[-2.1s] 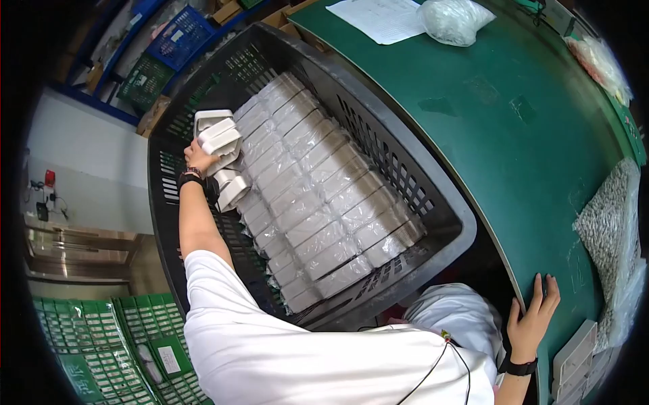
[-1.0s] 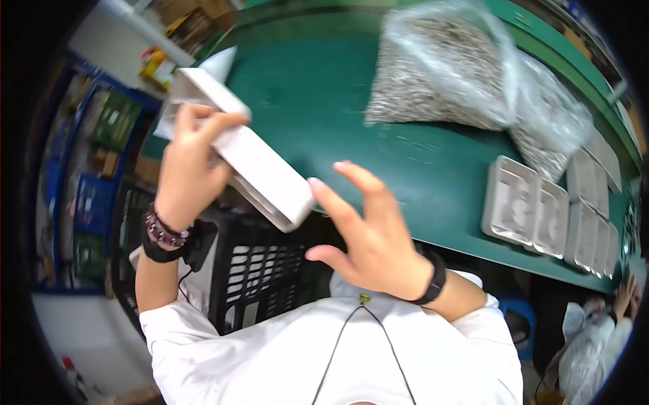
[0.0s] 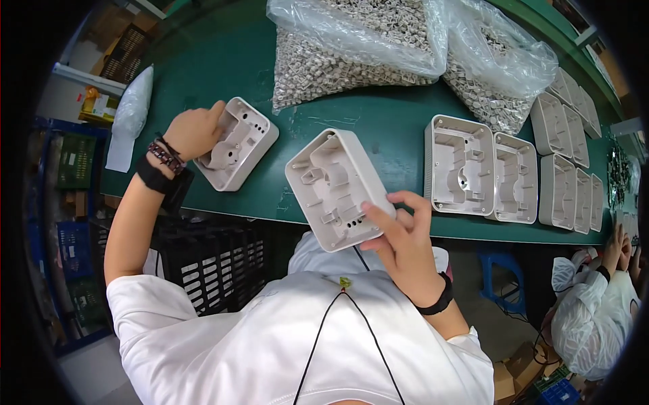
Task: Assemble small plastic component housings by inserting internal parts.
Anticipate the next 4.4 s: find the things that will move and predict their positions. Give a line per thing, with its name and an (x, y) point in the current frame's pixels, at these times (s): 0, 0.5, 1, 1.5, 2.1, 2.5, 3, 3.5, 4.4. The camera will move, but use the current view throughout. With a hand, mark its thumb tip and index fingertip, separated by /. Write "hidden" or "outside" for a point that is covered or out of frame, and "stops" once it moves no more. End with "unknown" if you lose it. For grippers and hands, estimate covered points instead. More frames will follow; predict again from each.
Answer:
white plastic housing: (235, 144) (219, 157) (206, 150) (294, 161) (308, 156) stops
white plastic housing: (339, 189) (325, 172) (326, 163) (376, 161) (427, 155) stops
white plastic housing: (158, 316) (158, 316) (158, 316) (158, 316) (158, 316) (158, 316) (158, 316) (159, 302) (166, 315)
left hand: (219, 130)/(221, 109) (200, 152)/(196, 124) (192, 147)/(184, 129) (276, 155)/(267, 132) (81, 154)/(88, 141) (160, 311)/(149, 311) (197, 305)/(174, 296) (184, 293)/(180, 293) (174, 314)/(153, 301)
right hand: (373, 236)/(374, 195) (347, 199)/(361, 164) (329, 207)/(320, 194) (415, 171)/(410, 157) (307, 211)/(288, 197) (295, 216)/(274, 202) (306, 213)/(286, 201) (305, 214)/(290, 206) (291, 223)/(277, 214)

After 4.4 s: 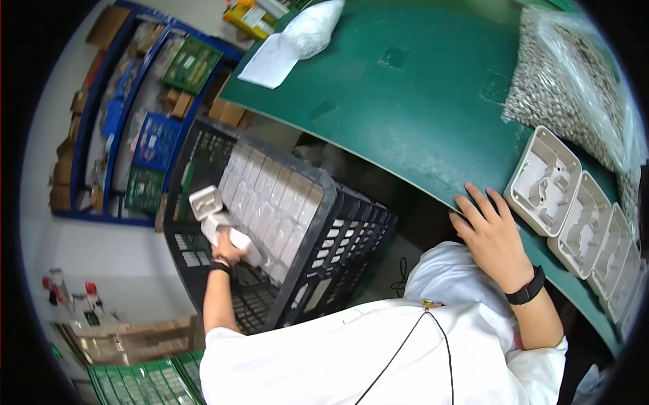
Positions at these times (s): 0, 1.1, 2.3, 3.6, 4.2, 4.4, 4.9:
white plastic housing: (237, 240) (499, 84) (458, 134) (494, 152) stops
white plastic housing: (249, 253) (585, 213) (588, 202) (422, 112) (437, 106) (439, 109) (437, 121)
left hand: (246, 251)/(228, 228) (435, 24)/(431, 13) (451, 92)/(440, 83) (430, 101)/(403, 97) (445, 130)/(430, 128) (451, 134)/(435, 130) (264, 121)/(260, 118)
right hand: (469, 231)/(460, 216) (555, 282)/(559, 279) (561, 263)/(565, 257) (573, 267)/(583, 253) (601, 276)/(616, 265) (603, 276)/(616, 265) (497, 252)/(487, 232)

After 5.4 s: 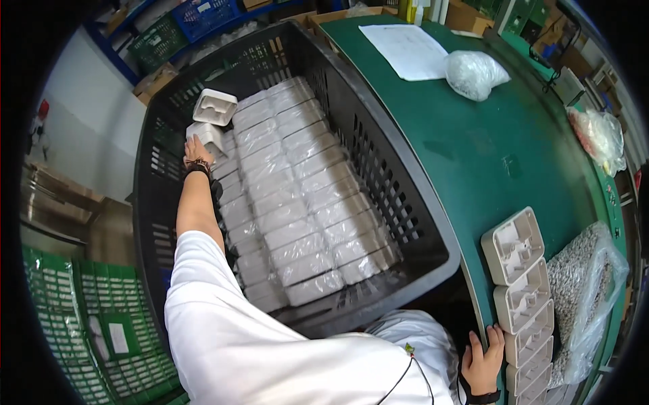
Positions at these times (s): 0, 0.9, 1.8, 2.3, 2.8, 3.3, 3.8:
white plastic housing: (204, 137) (217, 143) (576, 122) (605, 340) (567, 183) (450, 149) (440, 134)
white plastic housing: (214, 149) (222, 147) (554, 229) (574, 356) (561, 356) (567, 359) (570, 359)
left hand: (207, 154)/(194, 135) (216, 153)/(207, 139) (495, 150)/(517, 124) (601, 330)/(596, 312) (563, 170)/(565, 152) (486, 129)/(471, 128) (455, 129)/(461, 112)
right hand: (472, 350)/(474, 335) (477, 353)/(478, 341) (500, 355)/(521, 341) (565, 367)/(577, 358) (570, 384)/(570, 367) (564, 390)/(565, 370) (563, 391)/(564, 371)

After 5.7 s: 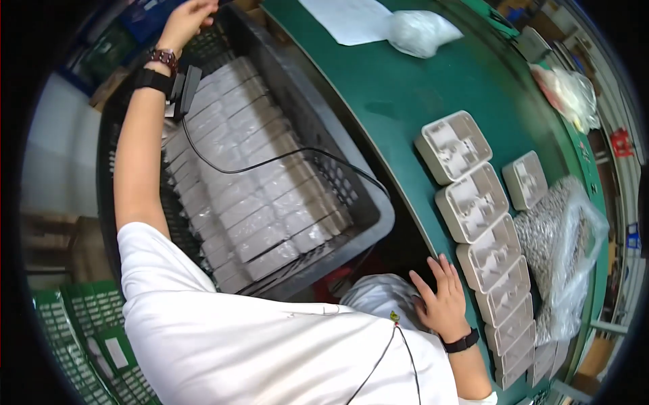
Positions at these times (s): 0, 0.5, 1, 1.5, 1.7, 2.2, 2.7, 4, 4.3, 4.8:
white plastic housing: hidden (171, 92) (171, 92) (171, 92) (171, 92) (164, 121) (160, 95) (159, 105) outside (612, 287)
white plastic housing: hidden (164, 137) (164, 137) hidden hidden hidden (167, 103) (286, 178) (620, 246) (545, 279)
right hand: (428, 293)/(419, 269) (393, 241)/(396, 218) (310, 276)/(324, 247) (327, 262)/(345, 263) (332, 267)/(349, 271) (327, 268)/(342, 265) (330, 271)/(346, 266) (293, 250)/(312, 248) (380, 269)/(400, 262) (545, 342)/(578, 346)

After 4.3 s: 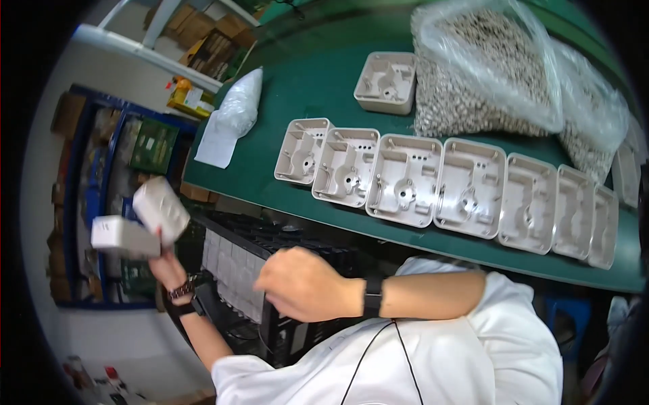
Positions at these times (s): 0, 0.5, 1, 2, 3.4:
white plastic housing: (126, 236) (473, 13) (553, 202) (344, 86) (316, 96)
white plastic housing: (160, 209) (506, 120) (546, 169) (599, 236) (300, 73)
left hand: (155, 239)/(154, 228) (525, 127)/(526, 130) (544, 139)/(561, 123) (346, 104)/(327, 107) (268, 90)/(259, 82)
right hand: (275, 294)/(265, 286) (550, 201)/(615, 138) (614, 174)/(614, 157) (638, 224)/(630, 203) unknown

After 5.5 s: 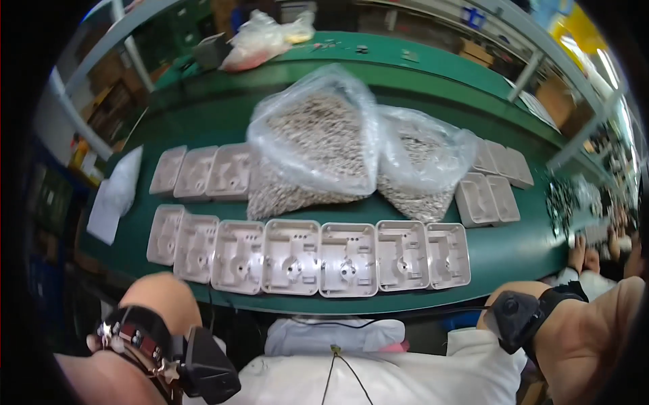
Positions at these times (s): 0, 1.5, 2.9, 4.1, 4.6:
white plastic housing: (165, 234) (192, 239) (204, 235) stops
white plastic housing: (447, 255) (482, 255) hidden (470, 260) (470, 260)
left hand: (91, 375)/(78, 371) (187, 255)/(177, 251) outside outside (376, 399)/(405, 391)

